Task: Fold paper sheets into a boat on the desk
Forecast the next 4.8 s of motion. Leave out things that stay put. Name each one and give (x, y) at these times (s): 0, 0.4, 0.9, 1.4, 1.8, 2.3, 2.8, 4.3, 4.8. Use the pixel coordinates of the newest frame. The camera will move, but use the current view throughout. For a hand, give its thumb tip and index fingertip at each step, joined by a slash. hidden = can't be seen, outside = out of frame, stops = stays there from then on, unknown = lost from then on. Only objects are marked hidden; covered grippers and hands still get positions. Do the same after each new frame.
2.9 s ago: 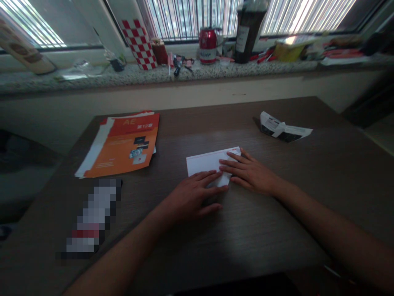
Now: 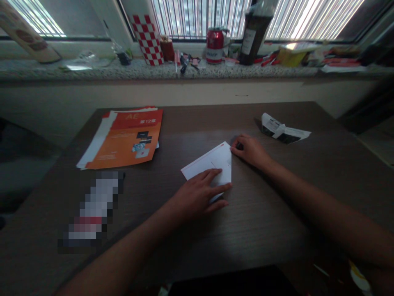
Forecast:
white folded paper sheet: (212, 169) (212, 168) (211, 168) (212, 169) (219, 166) stops
left hand: (226, 203)/(231, 187) (225, 202)/(231, 185) (222, 194)/(225, 179) (220, 193)/(224, 179) (219, 192)/(223, 178) (217, 194)/(224, 181) (214, 200)/(223, 189) (202, 187)/(210, 176) (211, 178)/(213, 164)
right hand: (232, 148)/(234, 149) (234, 144)/(236, 146) (231, 178)/(232, 177) (235, 188)/(230, 182) (237, 189)/(226, 178) (234, 181)/(222, 166) (233, 182)/(222, 167) (232, 184)/(223, 170) (232, 188)/(221, 177)

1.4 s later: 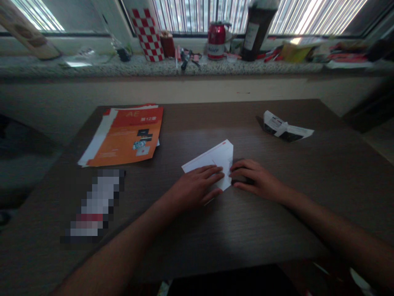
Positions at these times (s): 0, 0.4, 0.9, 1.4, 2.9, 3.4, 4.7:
white folded paper sheet: (212, 167) (220, 164) (219, 164) (219, 164) (217, 163) (219, 163) (221, 164)
left hand: (221, 192)/(225, 177) (219, 190)/(223, 176) (217, 192)/(224, 179) (215, 198)/(224, 188) (202, 185)/(210, 175) (211, 176)/(213, 163) (213, 191)/(224, 172)
right hand: (235, 186)/(230, 180) (237, 187)/(226, 176) (234, 179)/(223, 165) (234, 180)/(223, 165) (232, 182)/(224, 168) (232, 186)/(222, 175) (233, 183)/(223, 169)

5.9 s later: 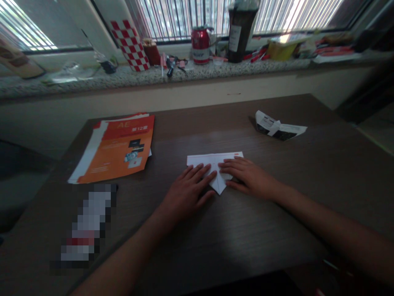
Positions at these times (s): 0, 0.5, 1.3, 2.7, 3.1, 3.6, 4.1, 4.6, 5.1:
left hand: (213, 193)/(218, 174) (216, 194)/(220, 173) (218, 190)/(220, 171) (219, 189)/(218, 170) (220, 189)/(218, 170) (219, 188)/(217, 171) (219, 189)/(216, 170) (213, 210)/(220, 194) (214, 212)/(220, 195)

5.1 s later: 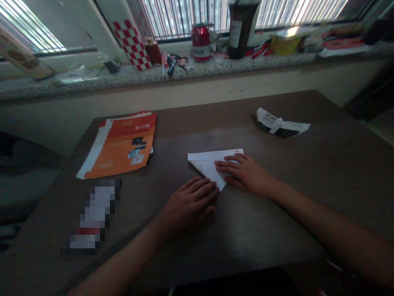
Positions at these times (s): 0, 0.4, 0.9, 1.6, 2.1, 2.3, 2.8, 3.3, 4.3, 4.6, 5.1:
left hand: (213, 208)/(220, 192) (215, 210)/(222, 194) (215, 211)/(222, 195) (223, 208)/(228, 193) (221, 207)/(229, 195) (221, 207)/(227, 190) (215, 204)/(223, 187) (211, 200)/(218, 185) (200, 188)/(207, 172) (198, 184)/(200, 166) (198, 184)/(198, 165)
right hand: (226, 178)/(216, 170) (226, 178)/(216, 170) (226, 178)/(216, 170) (227, 179)/(218, 168) (227, 179)/(217, 168) (227, 179)/(216, 168) (224, 187)/(217, 168) stops

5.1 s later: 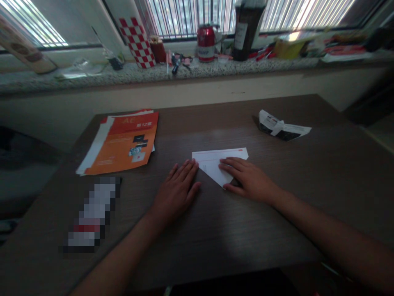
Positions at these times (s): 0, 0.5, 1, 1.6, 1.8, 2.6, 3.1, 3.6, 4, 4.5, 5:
white folded paper sheet: (220, 164) (220, 165) (220, 165) (210, 166) (209, 168) (206, 169) stops
left hand: (199, 184)/(199, 165) (199, 183)/(200, 164) (201, 187)/(207, 171) (206, 188)/(212, 174) (208, 189)/(214, 172) (212, 187)/(212, 171) (212, 184)/(213, 168) stops
right hand: (225, 186)/(219, 166) (227, 187)/(217, 171) (226, 188)/(217, 171) (226, 184)/(218, 170) (227, 182)/(219, 171) (225, 150)/(226, 151) (222, 147)/(223, 148) (222, 153)/(224, 152) (223, 159)/(226, 158) (224, 162)/(228, 161) (225, 170)/(228, 169)

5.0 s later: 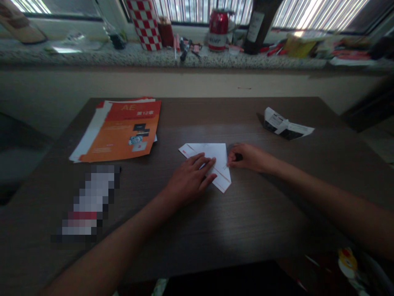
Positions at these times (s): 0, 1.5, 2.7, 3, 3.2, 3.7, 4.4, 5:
white folded paper sheet: (210, 164) (210, 163) (216, 166) (216, 166) (216, 166) (217, 167) stops
left hand: (215, 176)/(216, 161) (213, 177)/(216, 161) (207, 185)/(213, 168) (207, 181)/(212, 170) (207, 178)/(212, 172) (208, 173)/(212, 170) (207, 170)/(210, 167) (207, 181)/(215, 172)
right hand: (228, 165)/(231, 164) (235, 165)/(236, 169) (231, 180)/(223, 167) (230, 183)/(223, 169) (230, 181)/(223, 171) (228, 170)/(224, 170) (232, 172)/(220, 165) (232, 170)/(219, 163)

